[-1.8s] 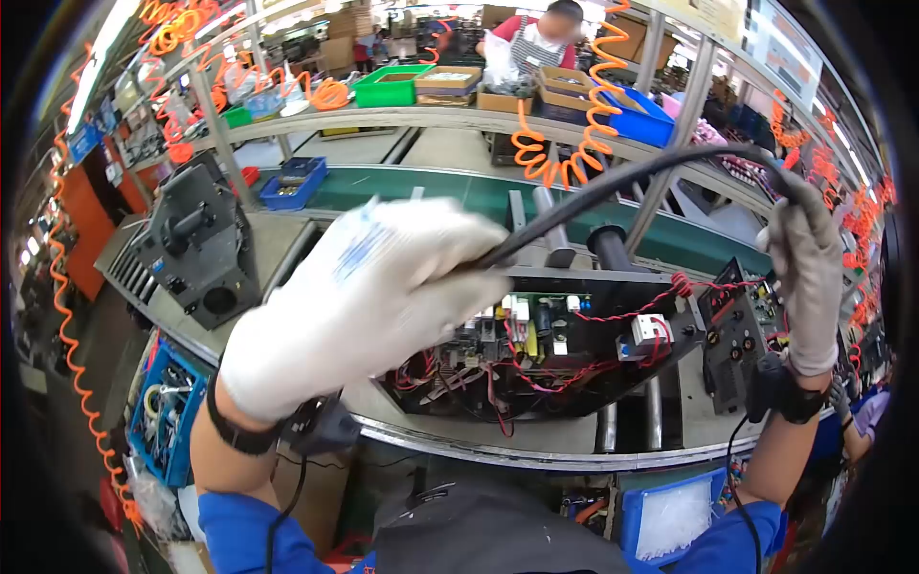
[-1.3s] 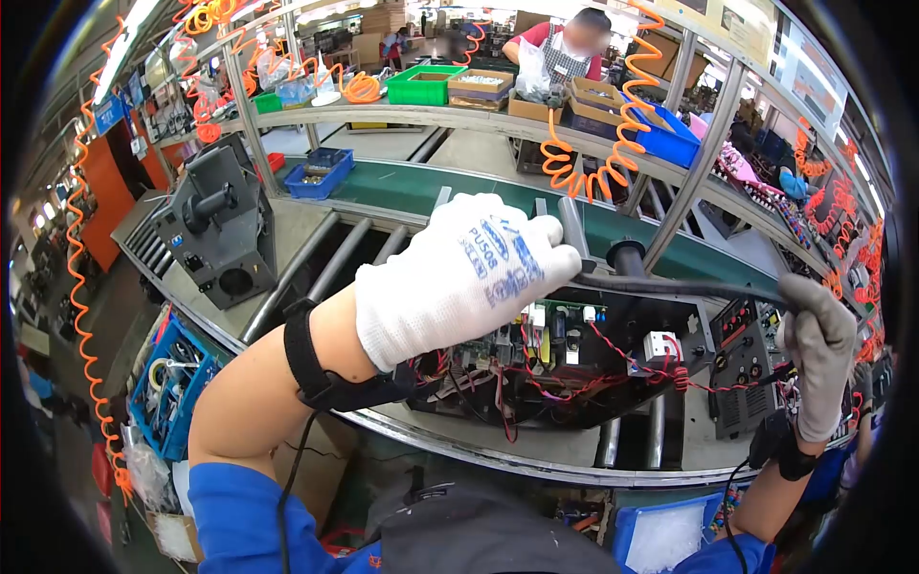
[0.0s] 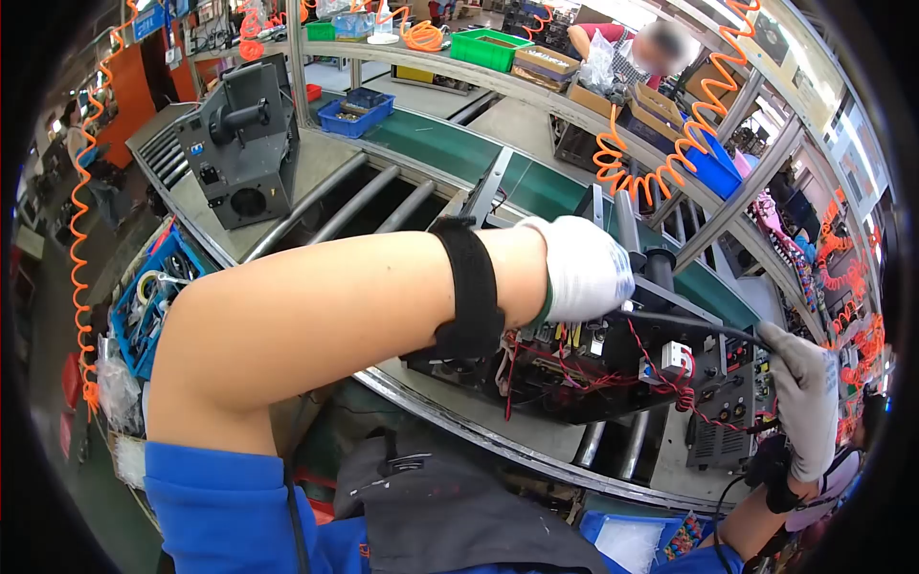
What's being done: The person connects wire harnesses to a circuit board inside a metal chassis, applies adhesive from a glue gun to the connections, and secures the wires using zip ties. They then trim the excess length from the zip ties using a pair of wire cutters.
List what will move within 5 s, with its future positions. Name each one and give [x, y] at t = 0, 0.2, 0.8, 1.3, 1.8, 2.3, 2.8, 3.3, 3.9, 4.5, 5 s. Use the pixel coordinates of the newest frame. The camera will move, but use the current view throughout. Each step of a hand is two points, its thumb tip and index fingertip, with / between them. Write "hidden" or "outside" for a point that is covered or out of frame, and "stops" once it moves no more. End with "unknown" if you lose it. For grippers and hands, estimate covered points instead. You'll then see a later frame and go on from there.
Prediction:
black sleeved cable with twisted red wires: [689, 323] [691, 265] [615, 259] [580, 274] [588, 274] [644, 276] [600, 239] [593, 250] hidden hidden hidden
left hand: [583, 297]/[589, 290] [593, 263]/[600, 250] [448, 356]/[456, 342] [429, 375]/[435, 373] [448, 336]/[453, 338] [453, 320]/[449, 314] [425, 384]/[423, 374] [441, 368]/[449, 370] [458, 385]/[456, 382] [461, 387]/[461, 384] [447, 380]/[449, 375]
right hand: [778, 360]/[777, 341] [790, 330]/[787, 308] [701, 289]/[685, 259] [632, 298]/[618, 274] [622, 321]/[604, 286] [708, 309]/[693, 279] [649, 269]/[633, 254] [623, 283]/[614, 265] [458, 401]/[467, 386] [460, 396]/[460, 391] [466, 381]/[472, 376]

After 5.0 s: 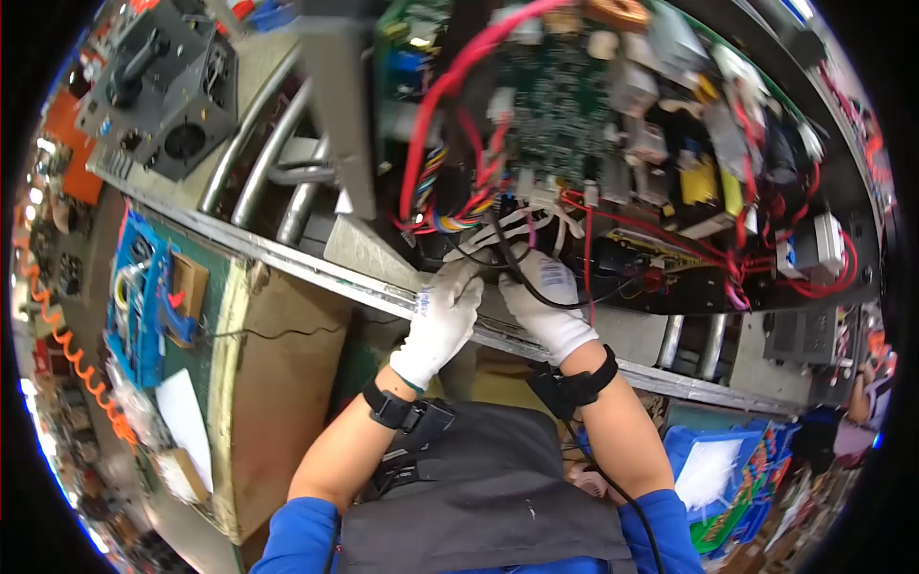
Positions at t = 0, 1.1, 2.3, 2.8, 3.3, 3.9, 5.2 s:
left hand: [474, 282]/[476, 271] [484, 309]/[489, 286] [459, 307]/[465, 267] [457, 308]/[472, 271] [469, 314]/[480, 275] [475, 361]/[481, 354] [692, 545]/[694, 539]
right hand: [503, 275]/[511, 265] [502, 266]/[504, 254] [491, 255]/[491, 242] [488, 253]/[489, 246] [497, 264]/[504, 260] [514, 424]/[520, 395] outside

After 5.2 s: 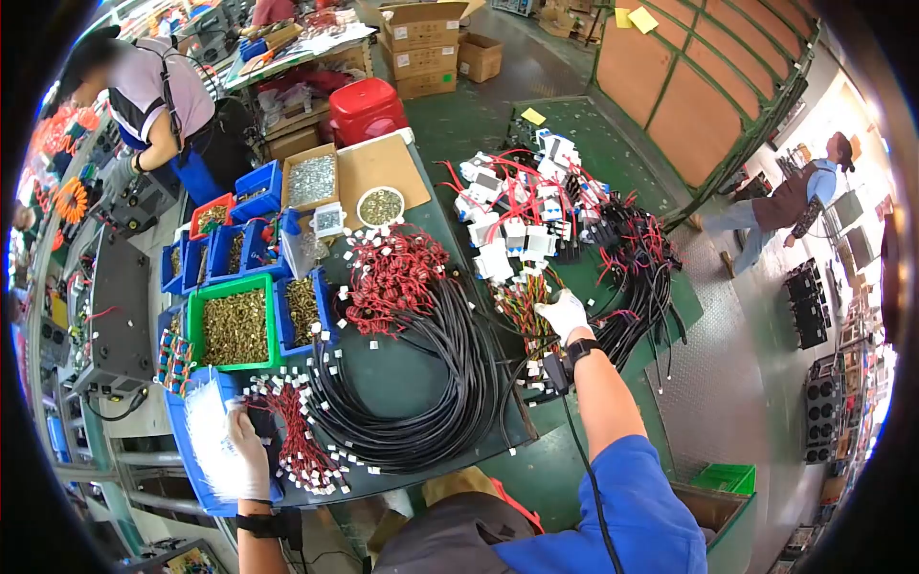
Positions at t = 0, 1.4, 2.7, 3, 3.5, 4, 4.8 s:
yellow, red and black wire harness: hidden outside [185, 571] [189, 572] [185, 573] [183, 569] outside
twisted red-black wire with white connectors: [253, 408] hidden hidden hidden hidden hidden outside
left hand: [244, 418]/[243, 412] outside outside outside outside outside outside
right hand: [538, 307]/[555, 302] outside outside outside outside outside outside

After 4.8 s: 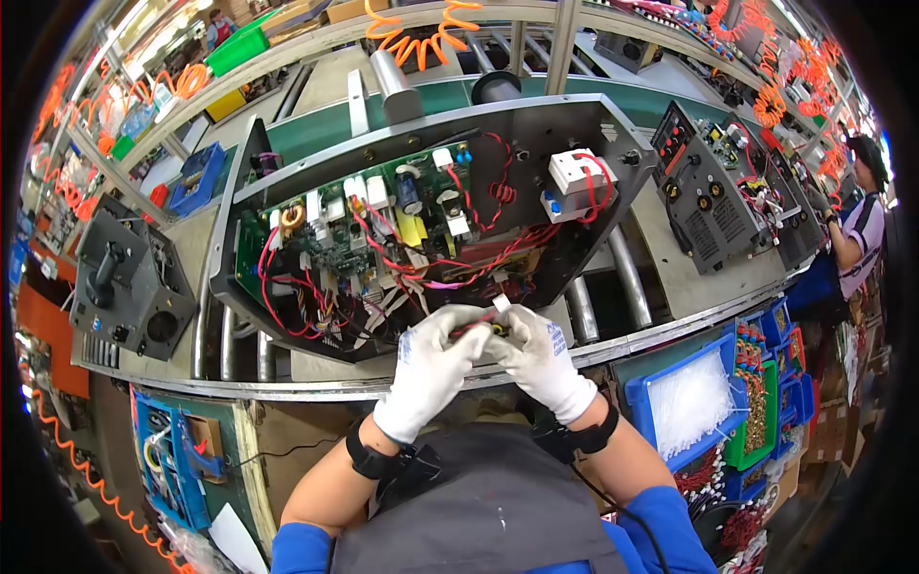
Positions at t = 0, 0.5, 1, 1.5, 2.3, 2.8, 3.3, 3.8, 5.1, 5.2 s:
yellow, red and black wire harness: [498, 329] [488, 263] [480, 254] [477, 256] [491, 278] [499, 292] stops
twisted red-black wire with white connectors: [471, 324] [409, 327] [299, 197] [296, 203] [278, 276] [401, 383] [417, 372] [405, 378] [428, 394] [425, 384]
left hand: [482, 329]/[479, 316] [392, 341]/[403, 328] [272, 200]/[274, 200] [276, 205]/[273, 210] [258, 279]/[254, 289] [398, 397]/[389, 392] [407, 388]/[408, 382] [385, 372]/[392, 352] [381, 402]/[380, 391] [389, 399]/[387, 379]
right hand: [479, 347]/[484, 321] [488, 276]/[499, 279] [476, 252]/[489, 259] [470, 253]/[483, 257] [461, 319]/[469, 285] [408, 386]/[394, 366] [420, 358]/[413, 350] [405, 385]/[402, 379] [495, 371]/[477, 346] [452, 377]/[442, 349]

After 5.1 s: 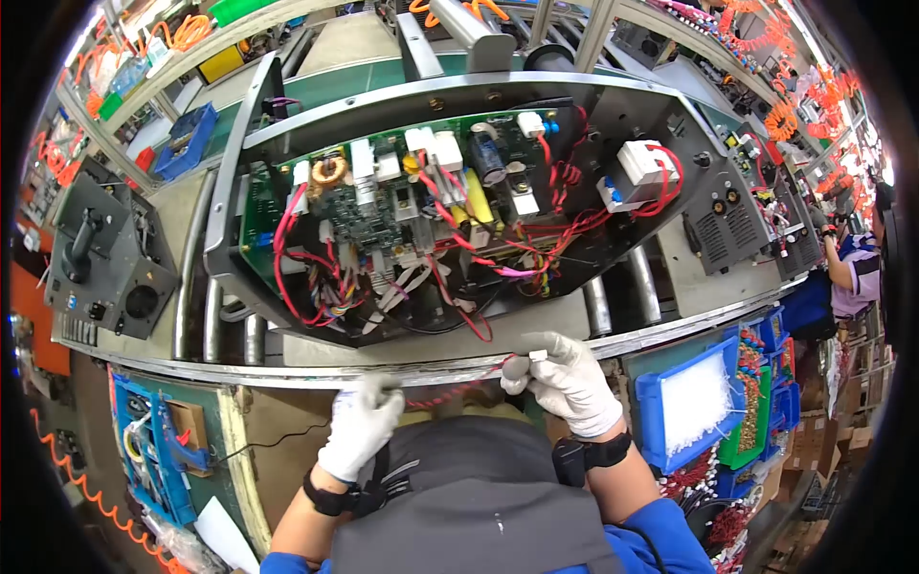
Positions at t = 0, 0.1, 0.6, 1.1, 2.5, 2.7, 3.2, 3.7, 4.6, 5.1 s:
twisted red-black wire with white connectors: [457, 390] [457, 381] [435, 380] [416, 334] [449, 321] [430, 353] [424, 314] [437, 338] [448, 276] [447, 277]
left hand: [394, 396]/[393, 384] [410, 396]/[407, 372] [422, 371]/[431, 362] [320, 358]/[296, 346] [324, 360]/[298, 346] [412, 366]/[415, 356] [440, 337]/[438, 313] [425, 371]/[431, 360] [417, 364]/[414, 353] [423, 365]/[417, 344]
right hand: [546, 370]/[523, 340] [498, 376]/[483, 343] [439, 386]/[436, 379] [408, 273]/[404, 277] [476, 372]/[472, 378] [477, 409]/[474, 405] [428, 310]/[443, 305] [442, 379]/[441, 367] [444, 311]/[442, 303] [441, 308]/[447, 305]

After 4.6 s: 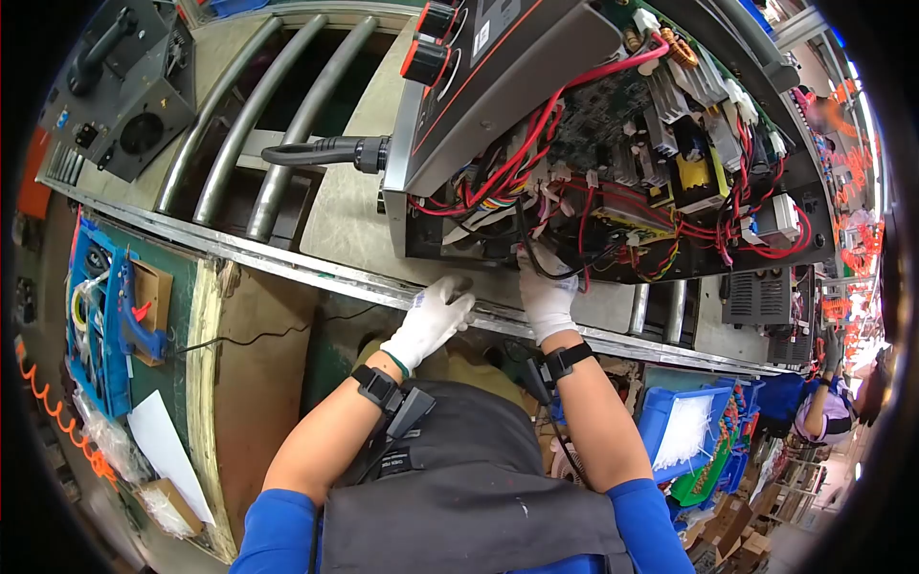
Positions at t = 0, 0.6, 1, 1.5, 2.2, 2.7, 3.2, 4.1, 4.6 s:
black cable with red leads: hidden hidden hidden hidden outside outside hidden [826, 239] [826, 269]
left hand: [470, 300]/[464, 286] [479, 304]/[473, 277] [494, 310]/[498, 296] unknown
right hand: [524, 253]/[522, 243] [517, 247]/[520, 247] [590, 525]/[595, 513] unknown

